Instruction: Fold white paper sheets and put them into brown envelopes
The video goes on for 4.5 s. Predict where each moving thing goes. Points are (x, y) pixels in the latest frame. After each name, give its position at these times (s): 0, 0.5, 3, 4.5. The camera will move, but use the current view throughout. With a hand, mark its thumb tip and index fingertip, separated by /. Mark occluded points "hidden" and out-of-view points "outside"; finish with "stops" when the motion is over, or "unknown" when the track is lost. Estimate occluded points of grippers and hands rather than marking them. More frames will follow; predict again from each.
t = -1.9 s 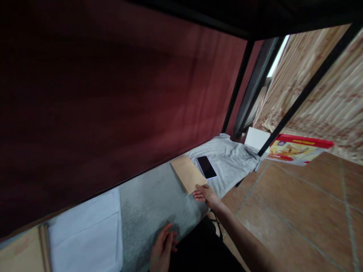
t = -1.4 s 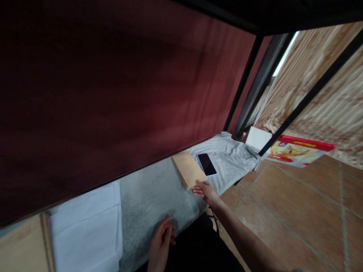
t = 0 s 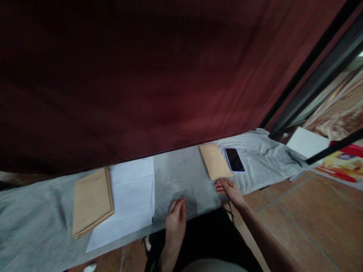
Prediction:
white paper sheet: (129, 199) (130, 198) (187, 186) (182, 181)
left hand: (184, 204)/(186, 200) (150, 207)/(135, 207) (164, 220)/(172, 212) (164, 212)/(171, 198)

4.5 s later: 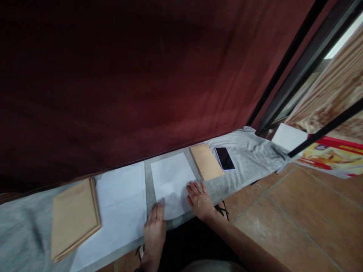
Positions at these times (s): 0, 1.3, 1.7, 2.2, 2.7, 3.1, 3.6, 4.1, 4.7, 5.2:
left hand: (156, 219)/(163, 204) (183, 195)/(179, 183) (173, 199)/(169, 187) (173, 198)/(168, 186) (174, 198)/(168, 186) (173, 198)/(168, 186) (181, 178)/(176, 168) (169, 170)/(164, 163) (186, 158)/(183, 152) (179, 193)/(183, 181)
right hand: (186, 198)/(183, 187) (185, 202)/(182, 189) (174, 190)/(172, 180) (178, 164)/(180, 157) (172, 176)/(174, 167) (178, 187)/(177, 175) (180, 201)/(177, 188) stops

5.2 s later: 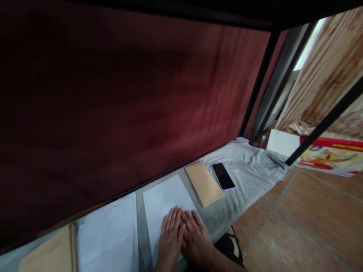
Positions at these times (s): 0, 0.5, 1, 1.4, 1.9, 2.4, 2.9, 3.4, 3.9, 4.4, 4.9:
left hand: (179, 226)/(182, 210) (174, 259)/(172, 237) (168, 261)/(173, 242) (167, 263)/(178, 243) (180, 239)/(179, 223) (174, 250)/(161, 232) (176, 238)/(167, 222) (169, 220)/(158, 210) (139, 242)/(126, 238) (139, 249)/(127, 242) (135, 238)/(126, 234)
right hand: (179, 238)/(175, 220) (187, 238)/(183, 221) (189, 247)/(183, 229) (185, 239)/(180, 222) (181, 247)/(176, 230) (195, 239)/(192, 219) (190, 250)/(183, 231) (190, 250)/(184, 231) (191, 249)/(184, 231) (190, 247)/(183, 231) (192, 245)/(183, 231)

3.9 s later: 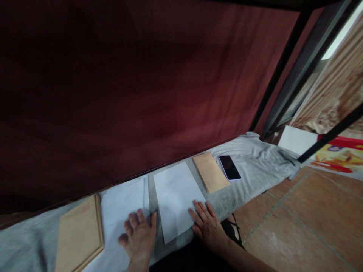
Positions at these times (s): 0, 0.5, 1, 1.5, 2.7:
left hand: (150, 214)/(140, 210) (150, 219)/(140, 213) (147, 210)/(140, 207) (148, 210)/(140, 205) (183, 184)/(178, 176)

